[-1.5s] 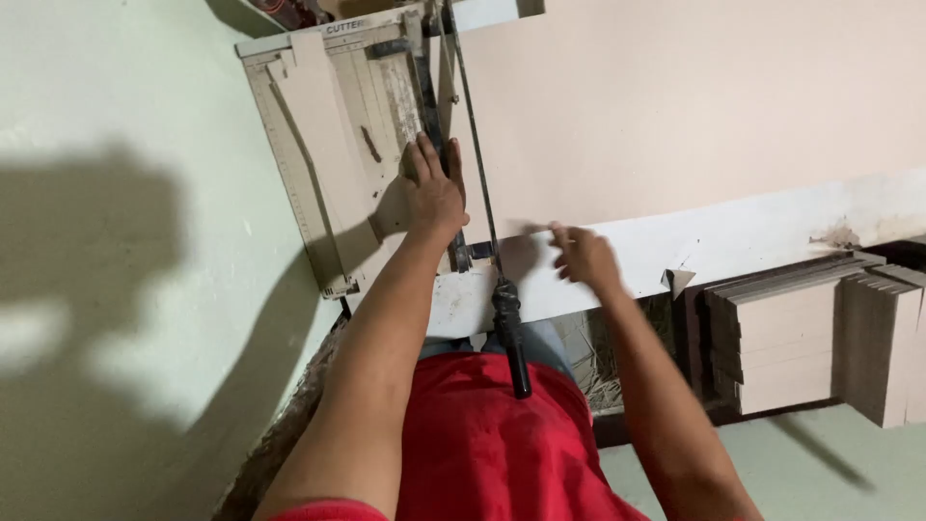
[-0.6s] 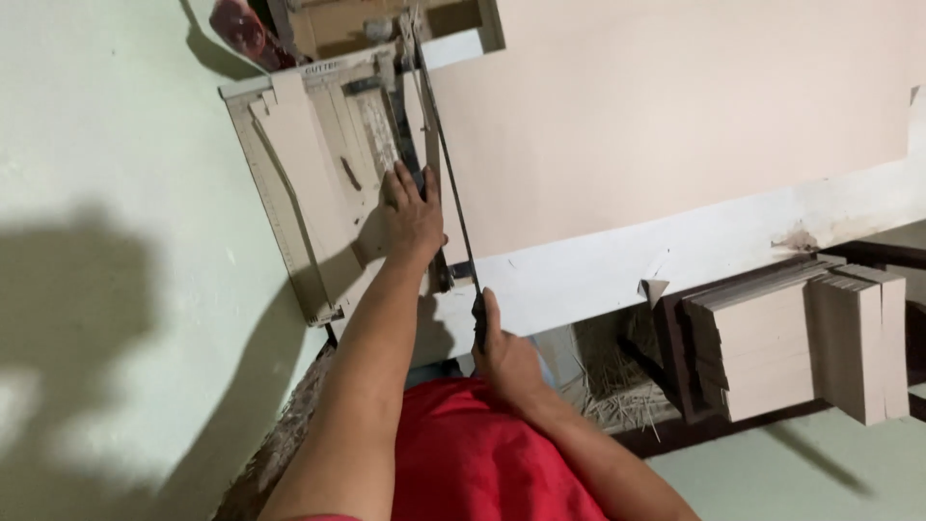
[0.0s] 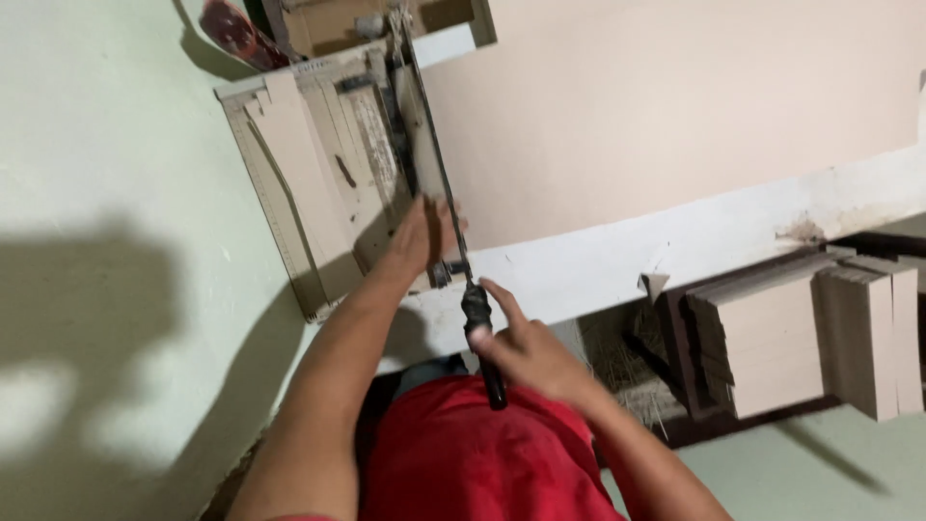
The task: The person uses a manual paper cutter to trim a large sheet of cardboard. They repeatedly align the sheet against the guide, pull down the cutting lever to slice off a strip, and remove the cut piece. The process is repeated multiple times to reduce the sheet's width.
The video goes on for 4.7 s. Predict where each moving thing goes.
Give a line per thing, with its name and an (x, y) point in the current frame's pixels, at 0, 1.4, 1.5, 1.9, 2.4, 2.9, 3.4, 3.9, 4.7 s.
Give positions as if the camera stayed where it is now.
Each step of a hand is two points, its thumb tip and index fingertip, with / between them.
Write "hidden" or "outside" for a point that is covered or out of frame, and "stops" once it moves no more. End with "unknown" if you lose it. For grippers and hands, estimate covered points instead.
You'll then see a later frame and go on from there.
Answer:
large beige cardboard sheet: (680, 119) (680, 119) (680, 119) (680, 119) (667, 120) (621, 111) (637, 111) (637, 111) (621, 124)
cutter lever with black handle: (460, 243) (454, 229) (456, 221) (460, 246) (460, 246) (460, 246) (457, 223) (458, 243) (463, 247)
cardboard strip: hidden (425, 155) (425, 155) (429, 166) (313, 199) (311, 186) (311, 186) (311, 186) hidden
cardboard strip: hidden hidden hidden hidden hidden hidden (425, 148) (428, 151) (309, 190)
left hand: (450, 239)/(462, 222) (441, 244)/(422, 172) (437, 242)/(420, 171) (450, 240)/(458, 202) (362, 275)/(363, 250) (439, 234)/(416, 166) (435, 234)/(421, 166) (430, 230)/(451, 170) (406, 235)/(404, 197)
right hand: (475, 339)/(484, 286) (470, 336)/(483, 285) (475, 323)/(485, 277) (495, 320)/(490, 278) (609, 225)/(604, 239) (558, 221)/(556, 231) (472, 336)/(478, 284) (455, 338)/(491, 269) (543, 229)/(544, 241)

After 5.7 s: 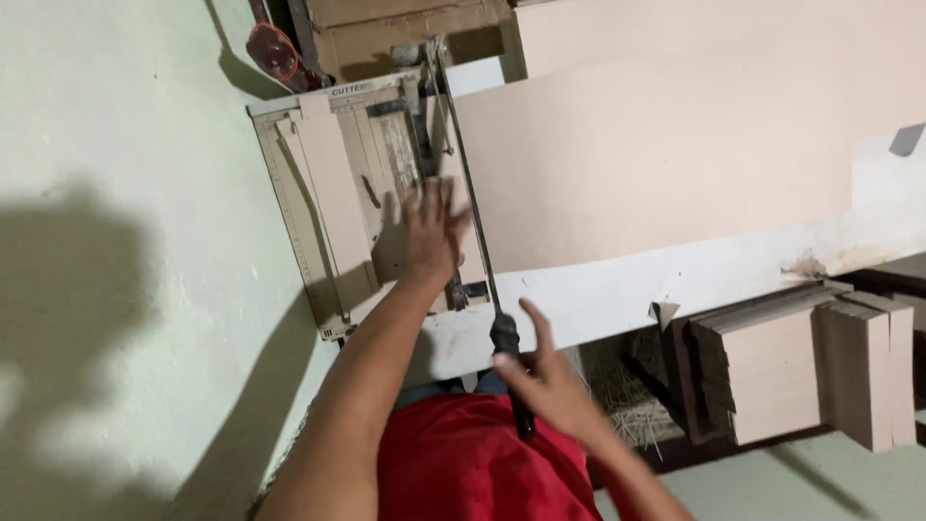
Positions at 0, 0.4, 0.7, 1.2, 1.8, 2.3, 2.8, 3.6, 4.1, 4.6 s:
large beige cardboard sheet: (655, 161) (663, 158) (648, 177) (631, 159) (644, 161) (644, 161) (654, 162) (631, 162) (631, 162) (645, 165)
cutter lever with black handle: (488, 272) (487, 271) (487, 271) (487, 271) (479, 248) (491, 272) (491, 272) (491, 272) (481, 246) (489, 275)
cardboard strip: (456, 181) (386, 209) (363, 221) (360, 219) (360, 219) (360, 219) hidden hidden hidden hidden
cardboard strip: hidden hidden hidden hidden (451, 182) (402, 191) (342, 194) (329, 189) (329, 189) hidden
cardboard strip: hidden hidden hidden hidden hidden hidden hidden hidden (453, 179) (402, 191)
left hand: (464, 261)/(464, 205) (422, 292)/(422, 300) (391, 262)/(395, 255) (472, 258)/(439, 185) (465, 249)/(445, 179) (436, 282)/(429, 290) (377, 244)/(363, 218) (459, 254)/(441, 184) (459, 251)/(444, 183) (433, 282)/(432, 285)
right hand: (490, 356)/(514, 301) (616, 238)/(628, 255) (598, 261)/(600, 275) (546, 267)/(547, 283) (492, 348)/(505, 300) (560, 290)/(551, 280) (612, 245)/(615, 260) (503, 316)/(516, 282) (490, 344)/(505, 300) (604, 243)/(618, 256)

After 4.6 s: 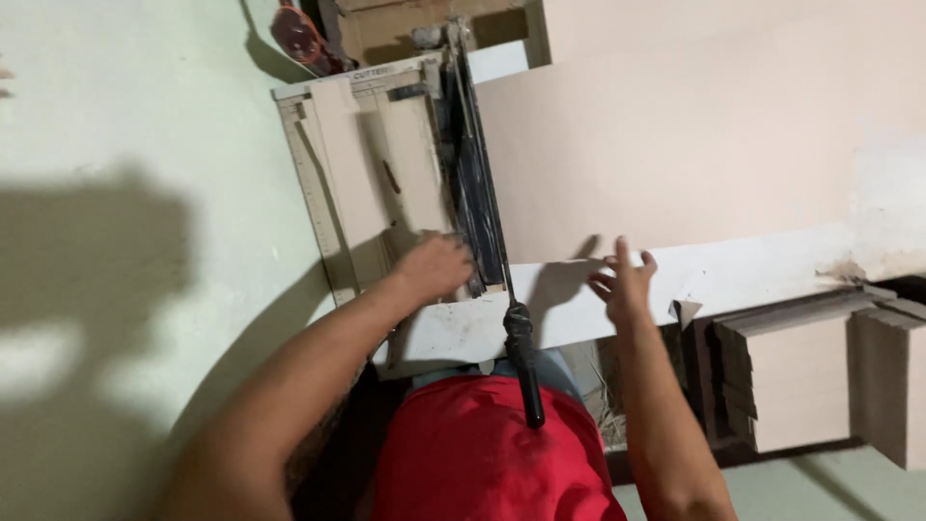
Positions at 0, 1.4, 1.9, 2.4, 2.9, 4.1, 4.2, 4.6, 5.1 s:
large beige cardboard sheet: (668, 156) (643, 148) (643, 148) (650, 161) (621, 151) (638, 146) stops
cutter lever with black handle: (503, 263) (495, 235) (505, 259) (501, 257) (501, 257) (497, 228) (498, 226) (507, 257) (507, 257)
cardboard strip: (420, 177) (365, 184) hidden hidden hidden hidden hidden hidden hidden
cardboard strip: hidden (469, 163) (476, 171) (356, 190) (351, 180) hidden hidden hidden hidden
cardboard strip: hidden hidden hidden hidden hidden (473, 161) (473, 161) (473, 177) (357, 182)
left hand: (447, 268)/(446, 271) (478, 239)/(469, 168) (504, 234)/(498, 233) (389, 269)/(389, 264) (487, 243)/(464, 173) (481, 242)/(466, 172) (478, 243)/(465, 173) (481, 254)/(478, 254) (399, 263)/(390, 242)
right hand: (622, 236)/(637, 250) (505, 329)/(516, 290) (530, 325)/(531, 288) (644, 238)/(642, 251) (599, 238)/(595, 252) (507, 332)/(517, 292) (507, 332)/(517, 289) (539, 303)/(530, 275) (522, 271)/(521, 263)

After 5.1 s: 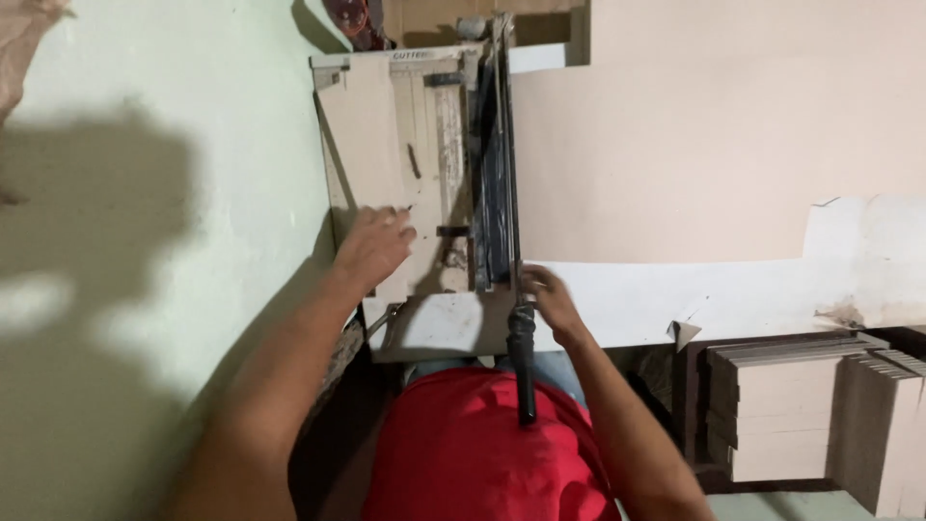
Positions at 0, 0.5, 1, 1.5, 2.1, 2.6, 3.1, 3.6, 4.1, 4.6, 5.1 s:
large beige cardboard sheet: (661, 164) (648, 179) (632, 163) (651, 169) (651, 169) (663, 176) (716, 176) (767, 176) (663, 207) (624, 161) (623, 162)
cutter lever with black handle: (517, 258) (517, 258) (517, 258) (513, 228) (516, 258) stops
cardboard strip: hidden hidden hidden (496, 159) (489, 188) (379, 173) (381, 164) (384, 153) (384, 153) (384, 153) hidden
left hand: (410, 250)/(404, 229) (399, 192)/(360, 145) (492, 239)/(487, 168) (491, 240)/(487, 168) (495, 269)/(492, 274) (414, 227)/(387, 182) (399, 204)/(354, 163) (409, 242)/(361, 199) (434, 238)/(414, 187) (496, 235)/(487, 172) (488, 241)/(485, 161)
right hand: (528, 274)/(527, 267) (615, 261)/(612, 271) (572, 253)/(568, 272) (506, 337)/(523, 293) (585, 305)/(577, 284) (709, 260)/(712, 277) unknown

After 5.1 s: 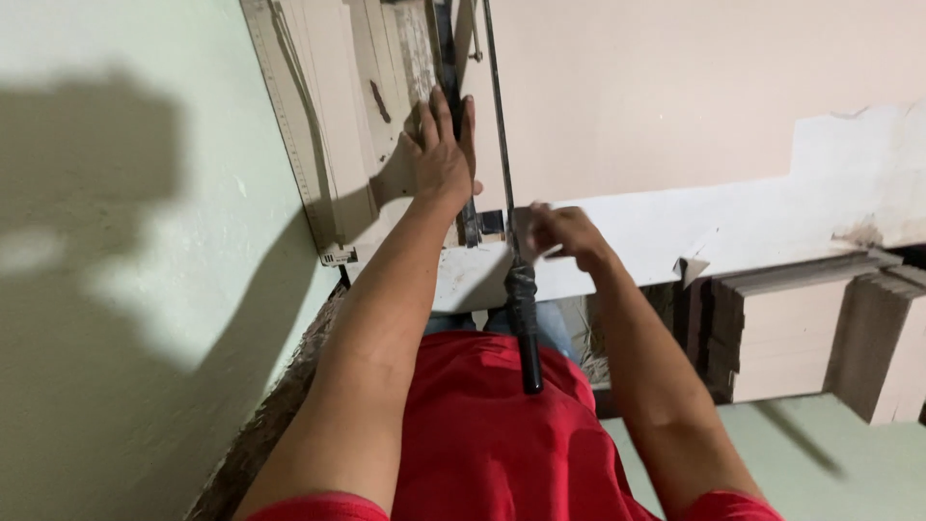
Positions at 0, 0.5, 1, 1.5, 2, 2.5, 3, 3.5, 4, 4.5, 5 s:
large beige cardboard sheet: (629, 90) (629, 90) (629, 90) (644, 64) (621, 107) (618, 86) (621, 79) (621, 79) (635, 83) (608, 85) (612, 85)
cutter lever with black handle: (511, 210) (506, 192) (513, 219) (509, 211) (509, 211) (509, 211) (504, 203) (509, 206) (512, 210) (512, 210) (504, 188)
cardboard strip: hidden hidden (485, 108) (472, 93) (392, 99) (336, 101) hidden hidden hidden hidden hidden
cardboard strip: hidden hidden hidden hidden hidden hidden hidden (475, 83) (349, 123) (344, 109) (344, 109)
left hand: (477, 192)/(467, 95) (475, 189)/(469, 99) (503, 202)/(487, 161) (470, 158)/(456, 172) (427, 243)/(422, 249) (450, 190)/(448, 148) (474, 185)/(464, 100) (474, 198)/(488, 134) (370, 208)/(373, 211) (481, 178)/(464, 94) (476, 183)/(465, 98)
right hand: (539, 205)/(537, 233) (500, 300)/(521, 257) (508, 315)/(541, 254) (611, 182)/(627, 197) (597, 213)/(600, 226) (587, 195)/(584, 202) (475, 321)/(519, 255) (499, 323)/(543, 250) (634, 184)/(637, 202) (590, 188)/(586, 203) (492, 301)/(520, 250)

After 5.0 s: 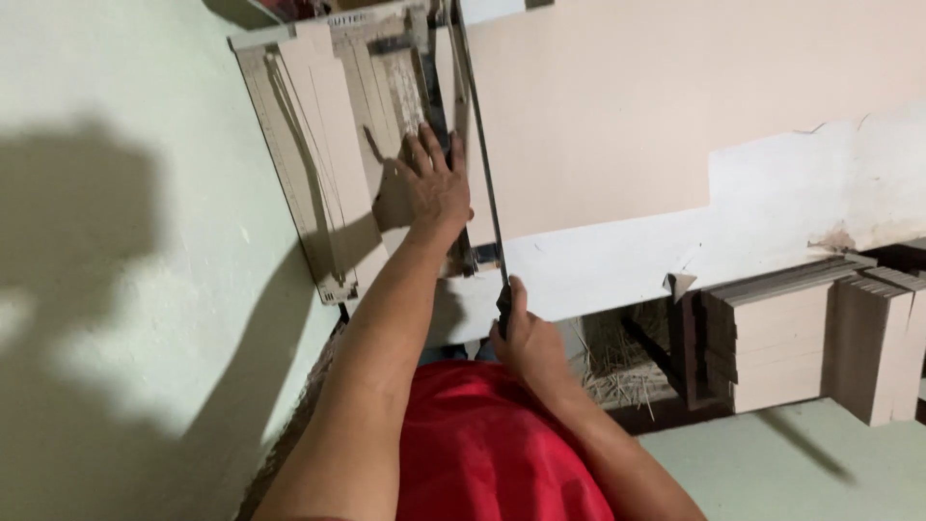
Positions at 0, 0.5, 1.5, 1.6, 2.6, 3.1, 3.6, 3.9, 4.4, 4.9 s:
large beige cardboard sheet: (586, 119) (586, 119) (572, 119) (571, 118) (578, 119) (571, 120) (577, 135) (552, 124) (559, 125) (559, 125)
cutter lever with black handle: (495, 217) (508, 240) (507, 237) (507, 237) (509, 240) (500, 241) (500, 241) (500, 241) (498, 230) (506, 245)
cardboard strip: (460, 123) (467, 132) (344, 157) (327, 142) hidden hidden hidden hidden hidden hidden
cardboard strip: hidden hidden hidden hidden (469, 135) (331, 157) (334, 141) (333, 151) stops
left hand: (468, 214)/(453, 136) (456, 161)/(471, 154) (392, 167)/(351, 121) (464, 185)/(433, 119) (437, 160)/(462, 155) (381, 235)/(386, 237) (411, 224)/(408, 211) (476, 214)/(458, 151) (471, 222)/(458, 144) (487, 216)/(482, 157)
right hand: (492, 326)/(515, 276) (543, 326)/(546, 272) (583, 216)/(581, 224) (582, 213)/(578, 221) (538, 338)/(550, 278) (487, 254)/(487, 225) (584, 229)/(582, 240) (552, 218)/(542, 237) (491, 341)/(520, 282) (497, 354)/(540, 286)

